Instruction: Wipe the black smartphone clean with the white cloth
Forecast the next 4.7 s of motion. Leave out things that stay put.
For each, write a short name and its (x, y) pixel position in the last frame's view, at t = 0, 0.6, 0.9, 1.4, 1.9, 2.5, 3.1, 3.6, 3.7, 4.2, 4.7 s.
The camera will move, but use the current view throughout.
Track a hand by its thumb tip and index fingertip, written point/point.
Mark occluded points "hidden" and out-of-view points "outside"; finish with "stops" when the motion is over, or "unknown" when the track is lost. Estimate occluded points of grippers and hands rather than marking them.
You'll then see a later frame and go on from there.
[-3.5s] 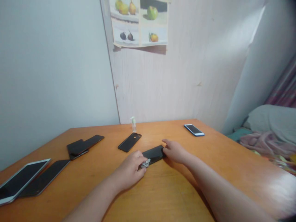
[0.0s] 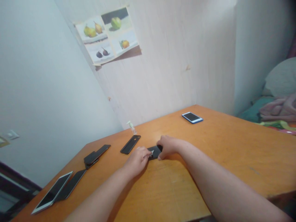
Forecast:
black smartphone: (152, 153) (154, 151) (155, 152) (156, 148) (153, 153) (149, 154) (149, 155) (149, 154) (150, 154) (150, 154) (146, 155)
small white cloth: (152, 153) (157, 153) (157, 149) (158, 146) (154, 150) (158, 148) (150, 149) (143, 150) (143, 150) (142, 152) (160, 150)
left hand: (149, 156)/(153, 158) (154, 155)/(158, 157) (154, 152)/(158, 153) (157, 149)/(161, 151) (152, 151)/(155, 153) (158, 150)/(161, 152) (157, 150)/(159, 153) (142, 151)/(145, 154) (150, 150)/(152, 153) (142, 153)/(144, 156) (159, 153)/(161, 155)

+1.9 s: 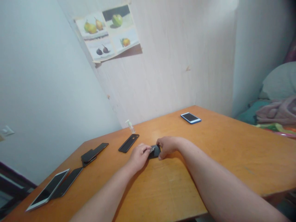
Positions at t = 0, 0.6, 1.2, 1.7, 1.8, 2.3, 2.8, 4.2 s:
black smartphone: (152, 152) (148, 153) (147, 153) (148, 153) (149, 153) (148, 153) (144, 153) (148, 153)
small white cloth: (152, 149) (157, 147) (148, 148) (141, 149) (141, 149) (140, 150) (159, 149) (139, 155)
left hand: (151, 150)/(154, 152) (157, 149)/(159, 151) (155, 149)/(157, 152) (141, 150)/(143, 153) (148, 149)/(150, 152) (140, 152)/(142, 155) (157, 152)/(159, 154) (138, 157)/(142, 159)

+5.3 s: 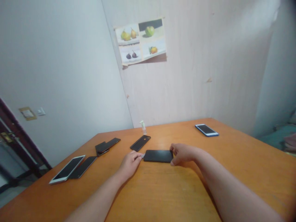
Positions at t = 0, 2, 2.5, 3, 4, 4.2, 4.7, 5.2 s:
small white cloth: (142, 156) (136, 153) (135, 153) (134, 152) (140, 146) (142, 149) (144, 151) (143, 152)
left hand: (142, 157)/(145, 158) (137, 153)/(138, 156) (137, 153)/(137, 156) (136, 153)/(137, 154) (141, 145)/(141, 144) (141, 143)/(142, 147) (146, 152)/(147, 152) (144, 150)/(144, 150)

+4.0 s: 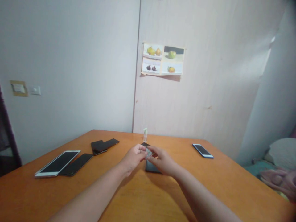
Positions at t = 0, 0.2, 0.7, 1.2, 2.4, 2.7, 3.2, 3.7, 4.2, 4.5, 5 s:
small white cloth: (148, 154) (148, 156) (150, 159) (149, 160) (158, 164) (151, 166) hidden hidden hidden hidden hidden
left hand: (150, 152)/(148, 152) (149, 151)/(148, 155) (153, 161)/(153, 160) (151, 159)/(149, 158) (151, 175)/(151, 157) (152, 176)/(151, 158) (152, 175)/(151, 158) (153, 174)/(150, 158) (153, 173)/(150, 159) (154, 178)/(150, 159) (155, 178)/(150, 164)
right hand: (148, 158)/(145, 152) (150, 156)/(148, 159) (153, 155)/(153, 164) (150, 157)/(150, 160) (161, 165)/(159, 166) (155, 168)/(150, 170) (151, 170)/(145, 165) (148, 170)/(145, 164) (148, 170)/(144, 164) (157, 164)/(156, 160) (156, 169)/(154, 165)

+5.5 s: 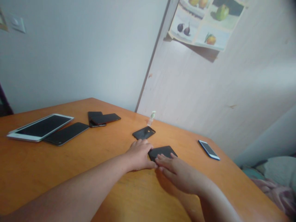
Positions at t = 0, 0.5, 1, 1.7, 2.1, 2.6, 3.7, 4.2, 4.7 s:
left hand: (157, 167)/(153, 151) (157, 167)/(153, 151) (153, 166)/(153, 150) (153, 165)/(154, 148) (154, 165)/(154, 147) (154, 165)/(154, 147) (152, 162)/(152, 141) (152, 164)/(152, 139) (154, 164)/(154, 143)
right hand: (163, 168)/(155, 162) (167, 165)/(161, 163) (165, 167)/(158, 165) (165, 160)/(161, 156) (169, 152)/(166, 149) (167, 151)/(165, 146) (159, 155)/(154, 149) (158, 162)/(149, 159) (158, 162)/(152, 159)

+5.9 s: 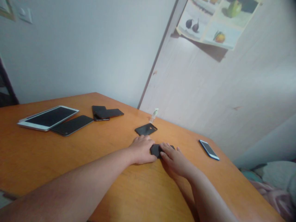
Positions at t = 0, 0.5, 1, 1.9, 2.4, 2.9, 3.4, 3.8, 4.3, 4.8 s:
small white cloth: hidden hidden hidden (169, 147) (171, 147) (166, 148) hidden hidden hidden (152, 147)
left hand: (157, 159)/(155, 149) (156, 158)/(155, 147) (156, 158)/(155, 147) (156, 159)/(155, 147) (156, 159)/(154, 147) (156, 159)/(154, 148) (155, 158)/(155, 140) stops
right hand: (163, 154)/(159, 146) (163, 152)/(161, 145) (164, 151)/(161, 145) (171, 148)/(169, 149) (173, 147)/(172, 149) (168, 150)/(163, 150) (160, 150)/(156, 147) (153, 153)/(148, 146) (152, 153)/(146, 147) (156, 153)/(152, 148)

